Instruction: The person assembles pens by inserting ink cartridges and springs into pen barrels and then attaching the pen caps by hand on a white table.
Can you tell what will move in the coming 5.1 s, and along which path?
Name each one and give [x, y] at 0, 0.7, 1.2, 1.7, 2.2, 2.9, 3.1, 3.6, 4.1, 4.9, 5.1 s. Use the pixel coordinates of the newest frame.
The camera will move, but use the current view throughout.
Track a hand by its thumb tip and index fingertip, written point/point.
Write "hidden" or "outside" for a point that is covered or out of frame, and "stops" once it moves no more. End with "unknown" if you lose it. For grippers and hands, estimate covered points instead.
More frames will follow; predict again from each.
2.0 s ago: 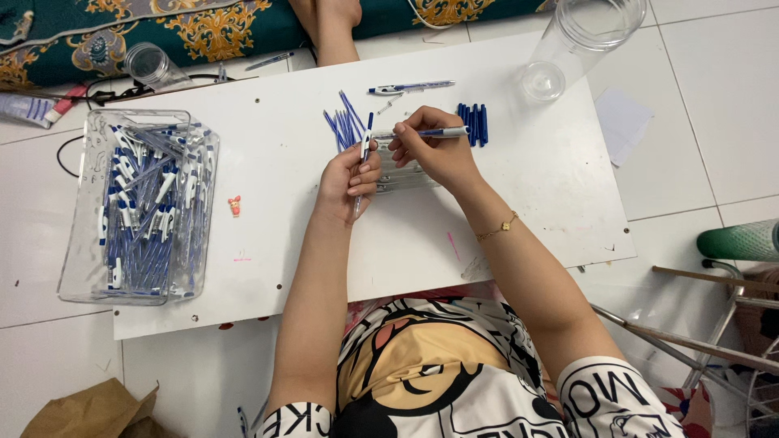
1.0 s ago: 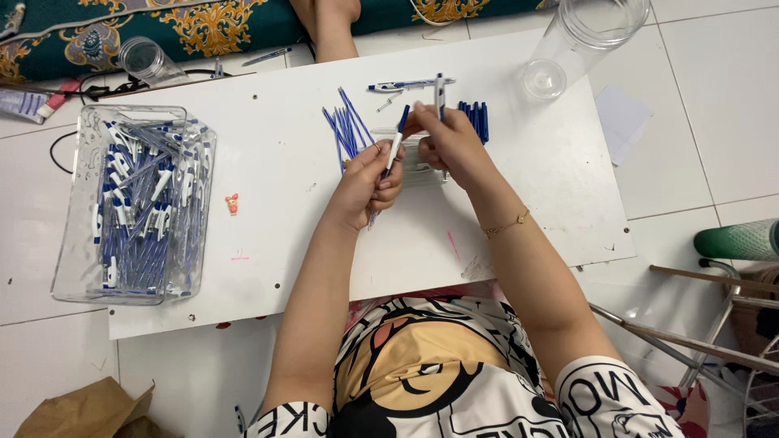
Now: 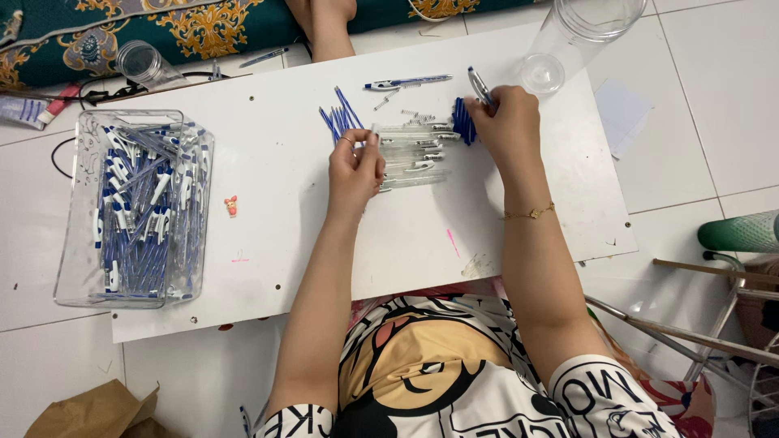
blue and white retractable pen: [484, 94] [427, 126] [440, 109] [469, 99] [458, 98] [493, 87] [495, 84] [474, 90] [465, 90] stops
clear pen barrel with white clip: [364, 146] [379, 137] [384, 112] [349, 118] [369, 146] [379, 111] [270, 155] [186, 235] [197, 193] [288, 189] [296, 185]
blue ink cartridge: hidden hidden hidden [415, 112] [417, 108] [450, 94] [452, 89] [435, 94] [428, 97] stops
clear plastic tray of pens: [135, 208] [135, 208] [135, 208] [135, 208] [135, 208] [135, 208] [135, 208] [140, 208] [158, 196] [222, 184] [225, 185]
left hand: [372, 134]/[377, 138] [387, 135]/[399, 134] [405, 117]/[409, 120] [349, 116]/[366, 110] [393, 119]/[386, 90] [372, 115]/[398, 84] [281, 128]/[271, 112] [186, 226]/[173, 224] [188, 213]/[191, 198] [267, 194]/[267, 198] [275, 198]/[279, 200]
right hand: [476, 102]/[485, 111] [409, 127]/[405, 145] [421, 110]/[415, 123] [450, 100]/[445, 106] [450, 108]/[441, 111] [485, 96]/[476, 95] [485, 90]/[478, 91] [466, 93]/[459, 98] [459, 96]/[452, 101] stops

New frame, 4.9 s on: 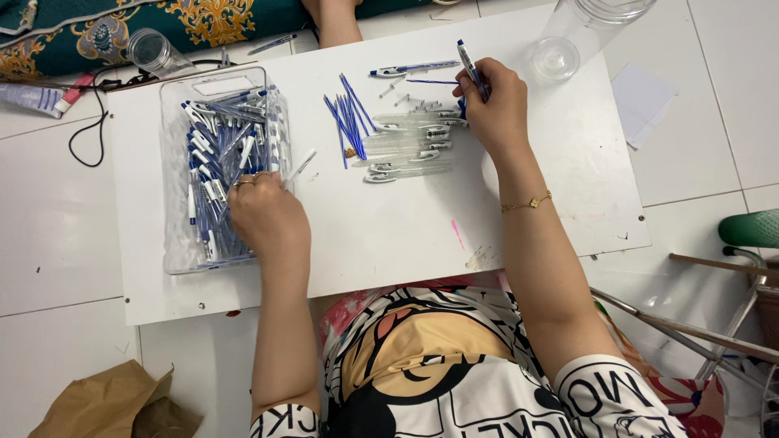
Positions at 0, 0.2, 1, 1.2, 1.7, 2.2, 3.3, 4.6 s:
blue and white retractable pen: [473, 74] [473, 74] [471, 78] [469, 77] [470, 78] [506, 53] [484, 63] [458, 80]
clear pen barrel with white clip: [292, 175] [300, 172] [312, 182] [306, 182] [336, 167] [327, 129] [408, 136] hidden
blue ink cartridge: [435, 82] [435, 82] [432, 85] [432, 84] [427, 91] [456, 55] hidden [325, 79]
left hand: [271, 180]/[271, 185] [279, 185]/[284, 186] [279, 199]/[285, 186] [279, 199]/[288, 197] [345, 164]/[329, 151] [331, 147]/[344, 135] [399, 147]/[408, 132] [296, 207]/[266, 193]
right hand: [468, 80]/[460, 84] [468, 81]/[459, 84] [465, 83]/[457, 88] [465, 82]/[457, 88] [461, 89]/[454, 91] [478, 66]/[484, 60] [478, 60]/[474, 63] [459, 87]/[461, 85]

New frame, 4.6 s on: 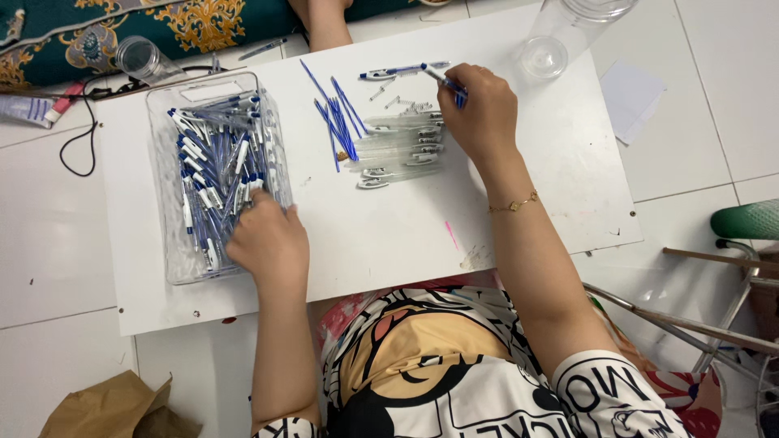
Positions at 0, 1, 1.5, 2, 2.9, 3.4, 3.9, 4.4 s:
blue and white retractable pen: [446, 82] [440, 85] [461, 66] [424, 100] [404, 126] [457, 114] [440, 98] [428, 116]
clear plastic tray of pens: [220, 179] [203, 178] stops
clear pen barrel with white clip: hidden hidden [186, 171] [351, 126] [347, 137] [373, 149] [396, 160] [357, 149]
blue pen plunger cap: hidden hidden [154, 133] [345, 77] [337, 89] [379, 103] [416, 126] [364, 99]
left hand: [288, 211]/[257, 198] [222, 177]/[252, 234] [195, 177]/[204, 161] [341, 103]/[363, 111] [335, 117]/[352, 134] [362, 128]/[380, 147] [392, 148]/[402, 166] [354, 128]/[363, 142]
right hand: [446, 88]/[448, 86] [443, 89]/[445, 92] [449, 64]/[448, 88] [397, 93]/[401, 100] [376, 122]/[380, 128] [417, 103]/[418, 125] [410, 98]/[426, 128] [393, 106]/[392, 123]

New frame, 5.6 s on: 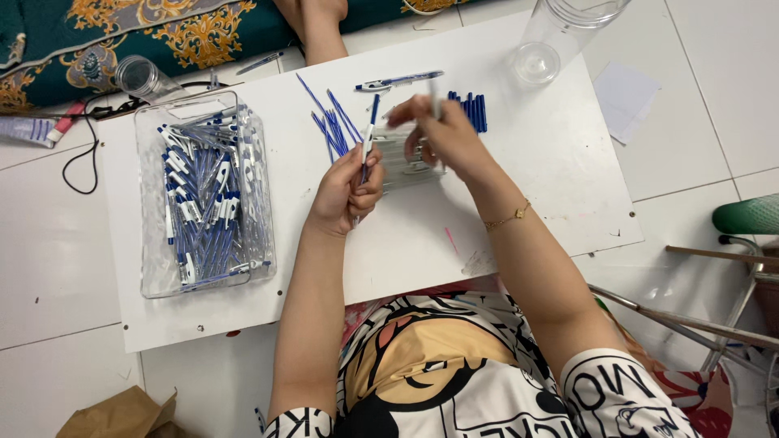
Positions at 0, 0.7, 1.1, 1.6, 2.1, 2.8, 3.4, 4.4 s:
blue and white retractable pen: [436, 116] [485, 86] [474, 96] [406, 123] [407, 141] [461, 111] [456, 93] [501, 63]
clear pen barrel with white clip: [365, 161] [363, 168] [366, 169] [368, 149] [349, 158] [340, 142] hidden [292, 119]
blue ink cartridge: hidden hidden hidden hidden hidden [405, 122] [416, 113] [452, 70]
left hand: [361, 144]/[368, 164] [363, 142]/[369, 160] [365, 142]/[372, 162] [376, 151]/[369, 149] [369, 149]/[382, 140] [349, 142]/[349, 126] [415, 146]/[406, 114] [288, 135]/[285, 109]
right hand: [410, 94]/[390, 122] [465, 100]/[489, 117] [461, 111]/[484, 123] [386, 123]/[384, 140] [384, 131]/[377, 150] [432, 106]/[429, 115] [438, 102]/[431, 107] [474, 71]/[472, 73]

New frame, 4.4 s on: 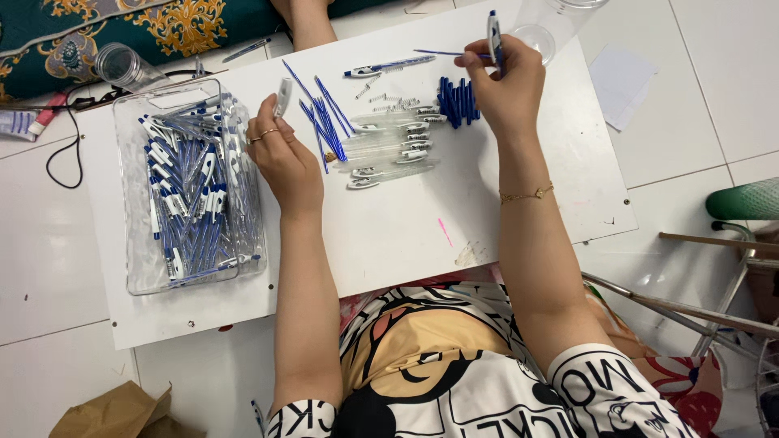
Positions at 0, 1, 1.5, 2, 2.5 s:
blue and white retractable pen: [495, 46] [423, 88] [462, 68] [444, 76] [443, 82]
clear pen barrel with white clip: [280, 107] [349, 130] hidden hidden hidden
left hand: [276, 124]/[272, 96] [350, 130]/[359, 119] [392, 142]/[390, 122] [207, 189]/[185, 180] [59, 204]/[76, 191]
right hand: [468, 55]/[466, 56] [419, 91]/[407, 79] [453, 63]/[444, 70] [437, 71]/[425, 80] [427, 56]/[421, 80]

